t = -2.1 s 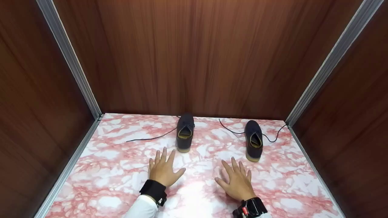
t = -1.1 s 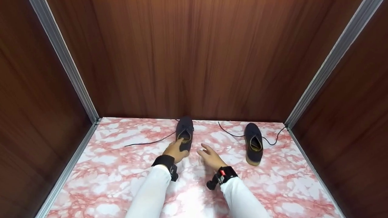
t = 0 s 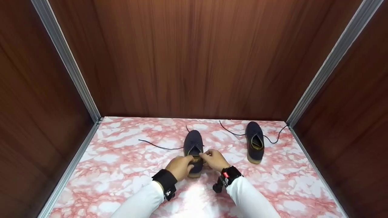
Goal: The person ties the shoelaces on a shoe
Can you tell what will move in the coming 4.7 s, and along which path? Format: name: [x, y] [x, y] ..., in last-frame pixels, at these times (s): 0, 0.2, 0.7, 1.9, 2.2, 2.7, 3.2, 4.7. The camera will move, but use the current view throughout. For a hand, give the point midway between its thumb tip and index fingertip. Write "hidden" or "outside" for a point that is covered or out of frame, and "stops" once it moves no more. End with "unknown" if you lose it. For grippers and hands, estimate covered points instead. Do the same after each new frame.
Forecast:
navy shoe with yellow lining: [193, 152] [195, 157] [197, 168] [199, 173] stops
dark shoelace: [185, 147] [187, 152] [191, 162] [198, 164] [199, 164] [198, 164] [198, 164] [203, 164]
left hand: [197, 162] [197, 169] [201, 184] [194, 165] [194, 165] [193, 165] [191, 167] [194, 156]
right hand: [205, 154] [206, 160] [210, 173] [211, 164] [211, 164] [210, 162] [211, 163] [229, 146]

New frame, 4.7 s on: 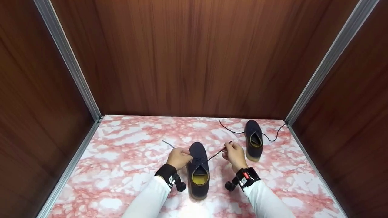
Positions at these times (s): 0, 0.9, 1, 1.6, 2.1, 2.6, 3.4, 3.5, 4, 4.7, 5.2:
dark shoelace: [202, 160] [207, 160] [207, 160] [208, 160] [210, 159] [211, 158] [207, 157] stops
left hand: [194, 154] [203, 145] [208, 147] [205, 152] [210, 154] [212, 161] [209, 156] stops
right hand: [228, 143] [232, 143] [232, 144] [231, 144] [222, 140] [214, 138] [226, 139] [226, 143] [214, 156] [213, 165] [212, 163]

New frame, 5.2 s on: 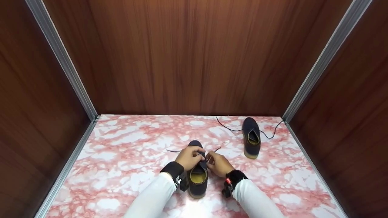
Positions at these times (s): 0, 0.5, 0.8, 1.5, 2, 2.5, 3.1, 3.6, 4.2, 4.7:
right hand: [210, 161] [213, 165] [217, 164] [218, 165] [218, 165] [218, 166] [219, 165] [224, 162] [222, 151] [221, 148]

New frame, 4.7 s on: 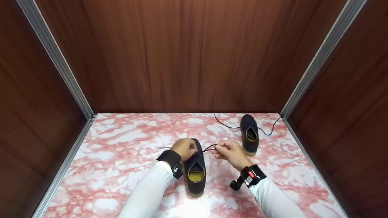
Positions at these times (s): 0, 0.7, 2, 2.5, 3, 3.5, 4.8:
dark shoelace: [202, 152] [198, 159] [197, 159] stops
left hand: [199, 149] [197, 150] [198, 155] [199, 154] [199, 155] [199, 154] [193, 143]
right hand: [219, 146] [208, 161] [209, 159] [208, 150] [204, 150] [209, 152] [215, 136]

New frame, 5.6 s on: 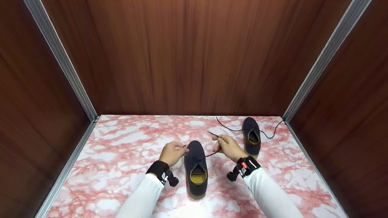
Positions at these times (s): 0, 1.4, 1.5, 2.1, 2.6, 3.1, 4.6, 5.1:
left hand: [189, 145] [186, 144] [185, 144] [185, 149] [182, 153] [183, 151] [187, 151] [189, 152]
right hand: [218, 138] [221, 138] [222, 138] [231, 138] [235, 140] [230, 143] [226, 145] [225, 142]

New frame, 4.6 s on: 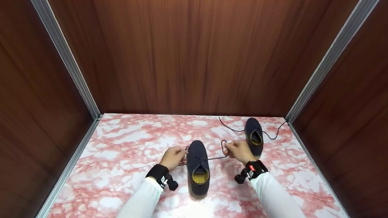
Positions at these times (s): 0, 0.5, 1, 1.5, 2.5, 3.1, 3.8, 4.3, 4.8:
dark shoelace: [199, 160] [200, 160] [200, 159] [201, 158] [192, 156] [189, 155] stops
left hand: [190, 151] [191, 151] [191, 155] [191, 156] [189, 153] [190, 153] [183, 153] [180, 156] [179, 157]
right hand: [229, 145] [227, 143] [225, 138] [213, 131] [206, 151] [198, 167] [203, 158] stops

